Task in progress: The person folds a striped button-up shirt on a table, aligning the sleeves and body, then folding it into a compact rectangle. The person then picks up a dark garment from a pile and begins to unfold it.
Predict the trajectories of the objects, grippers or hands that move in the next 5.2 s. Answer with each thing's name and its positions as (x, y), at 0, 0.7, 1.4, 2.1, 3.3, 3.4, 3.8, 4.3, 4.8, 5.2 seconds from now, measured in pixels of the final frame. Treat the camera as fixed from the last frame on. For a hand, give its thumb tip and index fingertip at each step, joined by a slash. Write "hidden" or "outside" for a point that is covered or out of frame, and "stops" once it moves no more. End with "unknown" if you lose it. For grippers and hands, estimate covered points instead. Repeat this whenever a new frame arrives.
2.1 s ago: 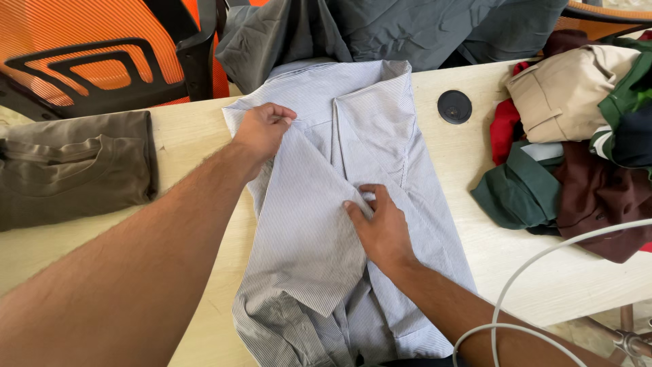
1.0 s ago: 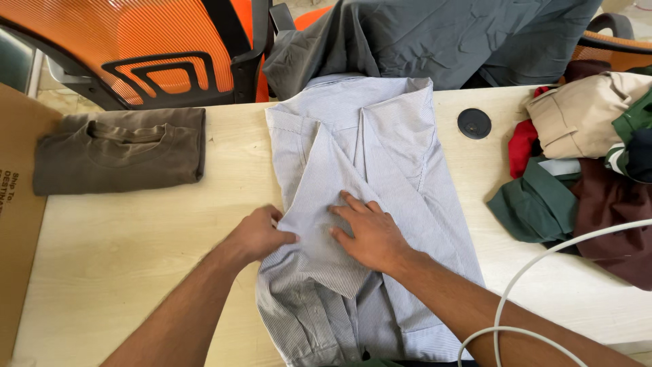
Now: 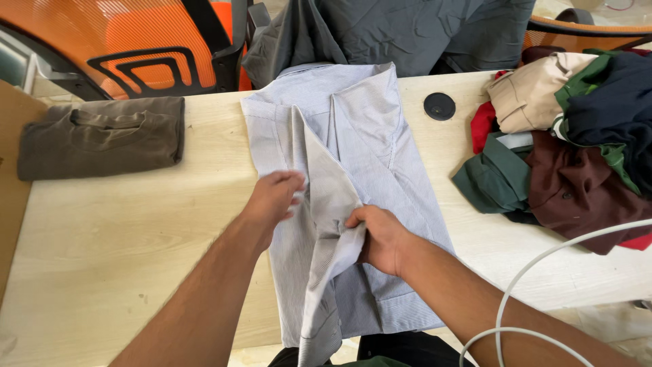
light blue striped button-up shirt: (344, 212) (354, 217) (357, 221) (368, 229) (359, 229) (359, 228) (364, 218) (362, 208) stops
left hand: (304, 176)/(304, 179) (346, 228)/(345, 239) (320, 243)/(334, 281) (320, 277)/(330, 291) (304, 308)/(278, 319) (313, 306)/(280, 313) (314, 308)/(296, 317) (338, 331)/(324, 329) (339, 351)/(315, 340) (339, 355)/(317, 356)
right hand: (350, 221)/(340, 222) (330, 176)/(311, 198) (348, 191)/(326, 212) (353, 189)/(329, 214) (336, 210)/(327, 208) (334, 204)/(325, 199) (327, 171)/(322, 158) (315, 144)/(313, 129) stops

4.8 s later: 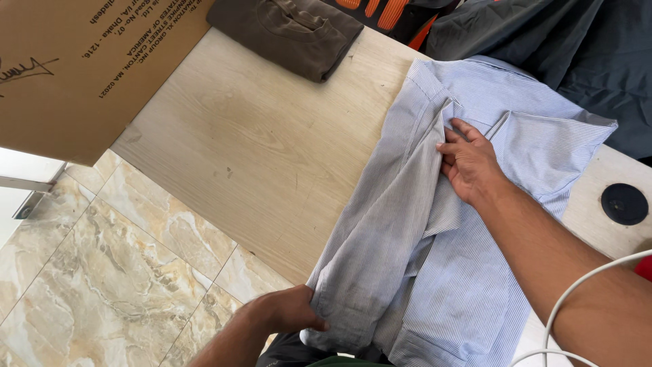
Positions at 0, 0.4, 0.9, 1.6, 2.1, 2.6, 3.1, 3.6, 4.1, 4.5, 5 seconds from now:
light blue striped button-up shirt: (440, 229) (437, 230) (437, 225) (442, 225) (442, 221) (442, 223) (433, 230) (430, 233) (424, 246) (416, 259) (409, 256)
left hand: (322, 328)/(311, 302) (320, 331)/(303, 314) (318, 326)/(304, 307) (321, 322)/(311, 319) (325, 324)/(309, 318) (319, 307)/(283, 278) (320, 318)/(306, 299) (323, 308)/(306, 288) (319, 309)/(308, 288) (311, 328)/(306, 291) (309, 340)/(307, 303)
right hand: (439, 145)/(454, 122) (438, 142)/(452, 123) (438, 149)/(448, 130) (436, 140)/(438, 128) (438, 125)/(436, 124) (432, 137)/(438, 137) (407, 198)/(424, 169) (392, 278)/(405, 237) (388, 323)/(410, 287) (400, 348)/(447, 334) (437, 359)/(474, 352)

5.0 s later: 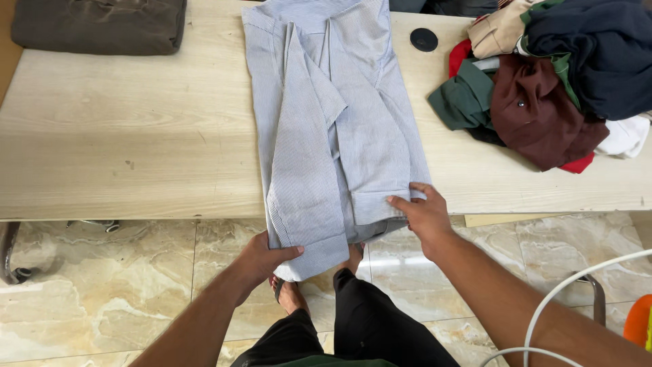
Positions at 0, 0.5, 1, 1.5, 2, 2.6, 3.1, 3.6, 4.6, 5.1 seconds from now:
light blue striped button-up shirt: (334, 148) (347, 166) (345, 166) (350, 162) (357, 171) (357, 180) (358, 181) (360, 185) stops
left hand: (302, 250)/(283, 244) (310, 265)/(292, 262) (312, 277)/(286, 282) (312, 285)/(311, 294) (326, 317)/(318, 322) (307, 333)/(303, 341) (293, 336)/(294, 334) (308, 360)/(304, 339) (293, 351)/(279, 338) (288, 347)/(289, 334)
right hand: (389, 201)/(407, 189) (413, 220)/(428, 234) (424, 243)/(422, 228) (419, 240)/(426, 243) (431, 292)/(429, 282) (444, 303)/(441, 296) (452, 306)/(453, 307) (464, 311)/(470, 305) (473, 318)/(480, 311) (469, 328)/(468, 306)

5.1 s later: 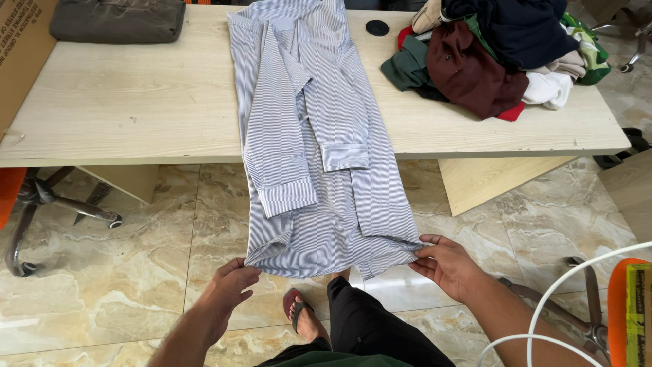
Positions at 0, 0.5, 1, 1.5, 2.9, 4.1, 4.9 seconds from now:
light blue striped button-up shirt: (314, 135) (316, 136) (318, 136) (311, 132) (305, 111) (304, 111) (309, 108)
left hand: (254, 271)/(258, 268) (255, 257)/(248, 248) (260, 270)/(269, 254) (257, 215)/(253, 214) (258, 152)/(247, 139) (294, 161)/(289, 150) (274, 172)/(254, 161)
right hand: (418, 252)/(419, 239) (419, 254)/(406, 242) (420, 259)/(412, 245) (410, 211)/(409, 209) (372, 135)/(366, 127) (355, 140)/(348, 135) (355, 151)/(350, 155)

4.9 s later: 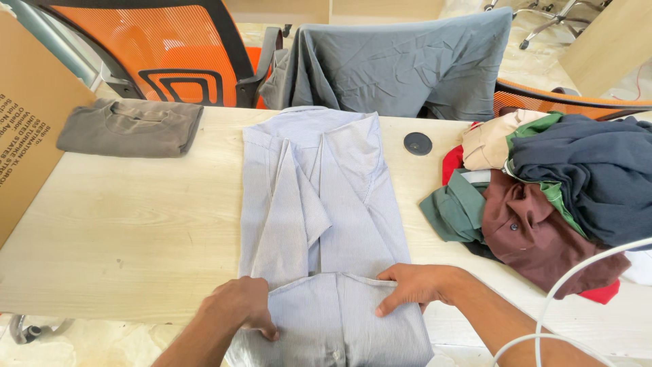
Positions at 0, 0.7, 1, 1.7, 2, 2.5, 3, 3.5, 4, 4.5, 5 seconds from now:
light blue striped button-up shirt: (326, 240) (328, 239) (328, 240) (323, 241) (324, 239) (322, 234) (323, 232) (324, 235) (323, 231) (323, 232) (319, 227)
left hand: (274, 343)/(255, 306) (278, 364)/(265, 340) (274, 328)/(277, 306) (256, 329)/(259, 287) (266, 308)/(278, 293) (268, 268)/(274, 253) (277, 298)/(284, 277) (270, 301)/(283, 282) (267, 312)/(273, 262) (273, 300)/(277, 284) (274, 273)/(278, 255)
right hand: (381, 315)/(375, 297) (385, 308)/(361, 300) (381, 280)/(368, 274) (389, 288)/(379, 250) (387, 271)/(371, 251) (388, 268)/(382, 236) (385, 272)/(365, 237) (370, 266)/(358, 240) (379, 275)/(373, 239) (314, 305)/(308, 243) (280, 309)/(294, 273)

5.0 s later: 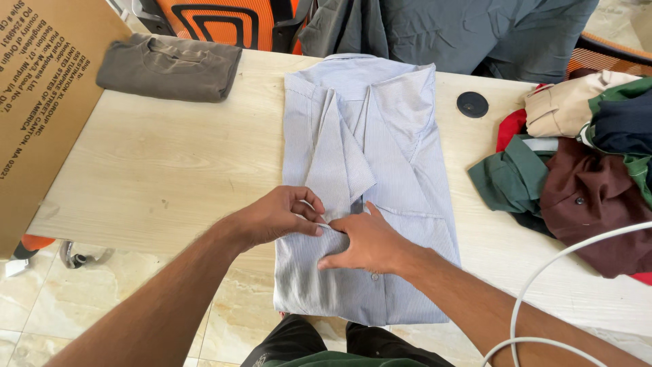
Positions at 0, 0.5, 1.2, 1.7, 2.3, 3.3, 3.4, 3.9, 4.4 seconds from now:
left hand: (319, 236)/(321, 217) (297, 227)/(297, 244) (297, 239)/(303, 222) (315, 231)/(302, 223) (316, 266)/(319, 237) (297, 242)/(316, 242) (315, 248)/(320, 248) (316, 251)/(325, 248) (325, 230)/(308, 252)
right hand: (322, 271)/(334, 236) (322, 250)/(337, 246) (379, 244)/(394, 214) (358, 284)/(357, 253) (355, 278)/(365, 216) (324, 266)/(333, 251) (321, 267)/(332, 252) (326, 275)/(337, 252) (334, 277)/(352, 222)

